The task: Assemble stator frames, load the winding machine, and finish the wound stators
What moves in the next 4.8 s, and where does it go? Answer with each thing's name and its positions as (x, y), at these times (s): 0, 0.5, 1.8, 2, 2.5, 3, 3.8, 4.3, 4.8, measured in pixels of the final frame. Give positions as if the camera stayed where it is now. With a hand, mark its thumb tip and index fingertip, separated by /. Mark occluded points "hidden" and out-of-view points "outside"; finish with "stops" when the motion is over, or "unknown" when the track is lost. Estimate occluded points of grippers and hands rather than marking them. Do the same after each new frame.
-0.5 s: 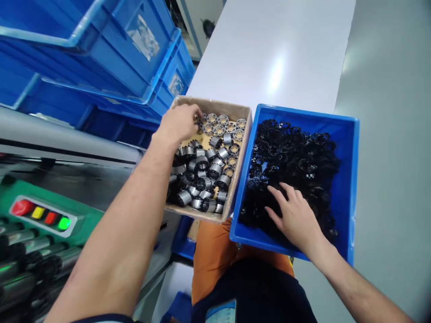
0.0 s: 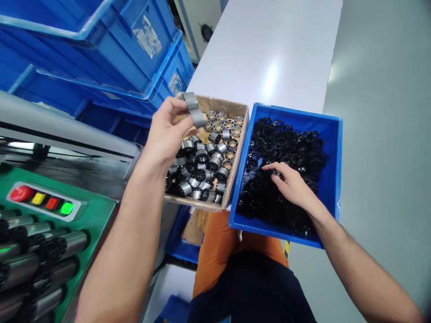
silver stator core: (191, 101) (215, 165) (219, 171) (218, 173) (212, 178) (208, 175) (217, 169) (210, 165) (182, 129)
silver stator core: (197, 118) (215, 178) (221, 186) (221, 187) hidden hidden hidden hidden hidden
handful of black plastic stator frames: (277, 174) (260, 161) (246, 171) (244, 173) (251, 164) (243, 164) (241, 172) (242, 171) (245, 159)
left hand: (198, 116)/(191, 110) (210, 152)/(224, 159) (213, 160)/(233, 155) (218, 163)/(235, 155) (234, 173)/(229, 173) (227, 166)/(223, 173) (209, 159)/(226, 162) (218, 163)/(217, 152) (204, 130)/(189, 110)
right hand: (273, 177)/(263, 170) (241, 166)/(252, 155) (231, 168)/(222, 170) (230, 170)/(223, 168) (232, 176)/(252, 173) (224, 177)/(225, 162) (222, 187)/(220, 169) (225, 178)/(220, 165) (235, 161)/(228, 154)

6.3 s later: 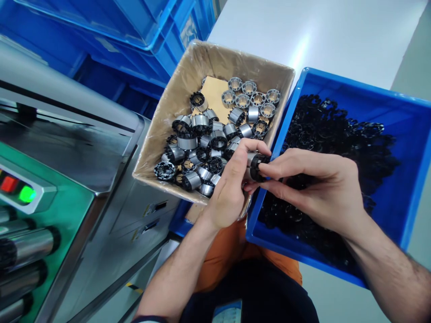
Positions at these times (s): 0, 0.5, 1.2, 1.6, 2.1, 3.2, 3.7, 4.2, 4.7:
silver stator core: (251, 167) (255, 165) (257, 162) (261, 166) (239, 156) (213, 79) stops
silver stator core: hidden hidden hidden hidden hidden (233, 85) (259, 165) (254, 171) (242, 171)
silver stator core: hidden hidden hidden hidden hidden (243, 111) (253, 187) hidden hidden
handful of black plastic stator frames: (290, 181) (293, 172) (285, 161) (269, 166) hidden hidden hidden hidden hidden
handful of black plastic stator frames: hidden hidden hidden hidden hidden hidden (305, 145) (310, 169) (308, 162)
left hand: (240, 145)/(267, 158) (251, 157)/(272, 156) (251, 147)/(269, 152) (257, 149)/(275, 148) (272, 144)/(253, 136) (252, 107)/(239, 93) (268, 140)/(264, 141) (279, 168)/(271, 172) (276, 171)/(261, 171)
right hand: (259, 185)/(258, 176) (272, 175)/(272, 161) (283, 158)/(274, 148) (276, 160)/(273, 161) (286, 146)/(275, 132) (300, 144)/(301, 131) (297, 153)/(297, 142) (281, 192)/(289, 161) (293, 141)/(305, 155)

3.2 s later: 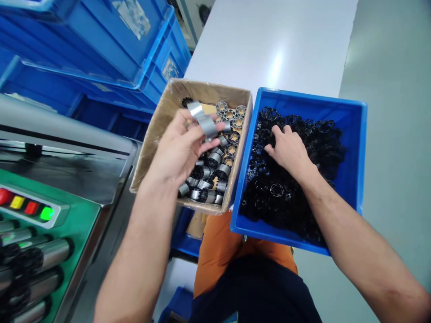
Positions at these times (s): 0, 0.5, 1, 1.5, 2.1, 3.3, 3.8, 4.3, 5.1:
silver stator core: (196, 111) (223, 165) (219, 170) (210, 173) (220, 165) (222, 178) (206, 166) (222, 169) (190, 118)
silver stator core: (208, 127) (220, 182) hidden hidden (221, 184) hidden (208, 182) (220, 185) (217, 176)
handful of black plastic stator frames: hidden (276, 145) (252, 162) (253, 158) (251, 163) (245, 174) (246, 161) (251, 166) (262, 154)
left hand: (213, 125)/(204, 115) (218, 147)/(228, 147) (231, 165)/(235, 170) (232, 167)/(227, 170) (209, 154)/(229, 150) (245, 175)/(240, 173) (194, 141)/(216, 156) (212, 152)/(233, 158) (206, 114)/(188, 95)
right hand: (271, 145)/(271, 134) (271, 153)/(269, 144) (235, 182)/(239, 159) (236, 145)/(255, 154) (231, 161)/(230, 156) (217, 206)/(222, 168) (236, 161)/(229, 149) (234, 163)/(225, 161) (243, 144)/(252, 143)

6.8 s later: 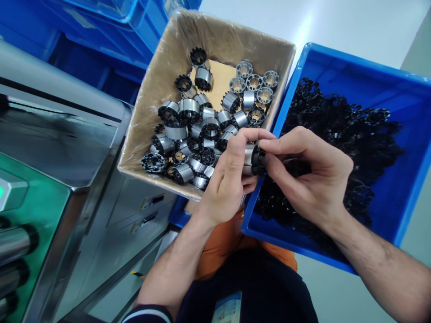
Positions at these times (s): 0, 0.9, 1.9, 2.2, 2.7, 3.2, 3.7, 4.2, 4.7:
silver stator core: (250, 159) (254, 171) (251, 155) (255, 160) (208, 77) (214, 84) (219, 91) stops
silver stator core: hidden hidden hidden hidden hidden hidden (252, 132) (246, 146) (239, 153)
silver stator core: hidden hidden hidden hidden hidden hidden (257, 159) (246, 177) (244, 186)
handful of black plastic stator frames: (291, 166) (298, 161) (262, 154) (264, 160) hidden hidden hidden hidden hidden
handful of black plastic stator frames: hidden hidden hidden hidden hidden hidden hidden (297, 136) (309, 131)
left hand: (233, 130)/(274, 147) (298, 180)/(281, 161) (248, 132)/(264, 141) (261, 146)/(274, 134) (243, 76)/(214, 71) (238, 77)/(243, 70) (262, 136)/(266, 130) (268, 140)/(262, 154) (273, 151)/(257, 150)
right hand: (267, 151)/(257, 156) (273, 181)/(258, 152) (268, 149)/(264, 144) (268, 154)/(261, 155) (286, 140)/(299, 105) (296, 134)/(294, 122) (293, 140)/(297, 126) (295, 142)/(295, 132) (300, 102)/(301, 123)

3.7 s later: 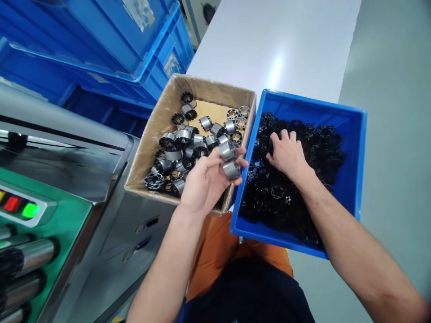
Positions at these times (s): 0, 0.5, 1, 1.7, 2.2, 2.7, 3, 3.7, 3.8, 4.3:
silver stator core: (226, 151) (222, 161) (217, 166) (219, 173) (217, 173) (224, 174) (223, 177) (211, 172) (217, 163) (218, 169)
silver stator core: (232, 169) (224, 182) (223, 188) hidden hidden (225, 192) (222, 196) (218, 185) (217, 183) (217, 188)
handful of black plastic stator frames: hidden (272, 150) (270, 146) (245, 163) (242, 166) (249, 173) (250, 180) (244, 158) (241, 167) (234, 168)
left hand: (232, 153)/(237, 149) (231, 155)/(236, 166) (236, 161)/(232, 163) (250, 175)/(236, 165) (229, 168)/(230, 169) (220, 160)/(236, 155) (218, 162)/(238, 161) (227, 164)/(227, 159) (212, 151)/(225, 146) (208, 156)/(226, 160)
right hand: (269, 153)/(271, 142) (271, 155)/(270, 147) (257, 129)/(267, 141) (234, 178)/(250, 165) (236, 164)/(232, 159) (234, 169)/(226, 171) (230, 175)/(226, 177) (231, 171)/(238, 153) (235, 164)/(231, 154) (230, 185)/(228, 157)

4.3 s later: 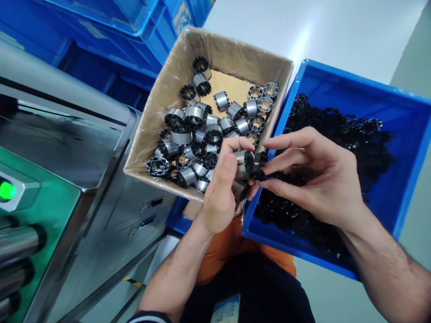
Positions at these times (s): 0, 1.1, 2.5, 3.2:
silver stator core: (242, 164) (233, 75) stops
silver stator core: (239, 190) (213, 141) (233, 168) (231, 181)
handful of black plastic stator frames: (264, 165) hidden (308, 141) (295, 170)
left hand: (232, 146)/(251, 153) (253, 137)/(220, 97) (264, 160)/(252, 172) (264, 189)/(244, 177)
right hand: (255, 187)/(259, 150) (277, 180)/(279, 163) (294, 144)/(295, 145) (269, 182)/(262, 162)

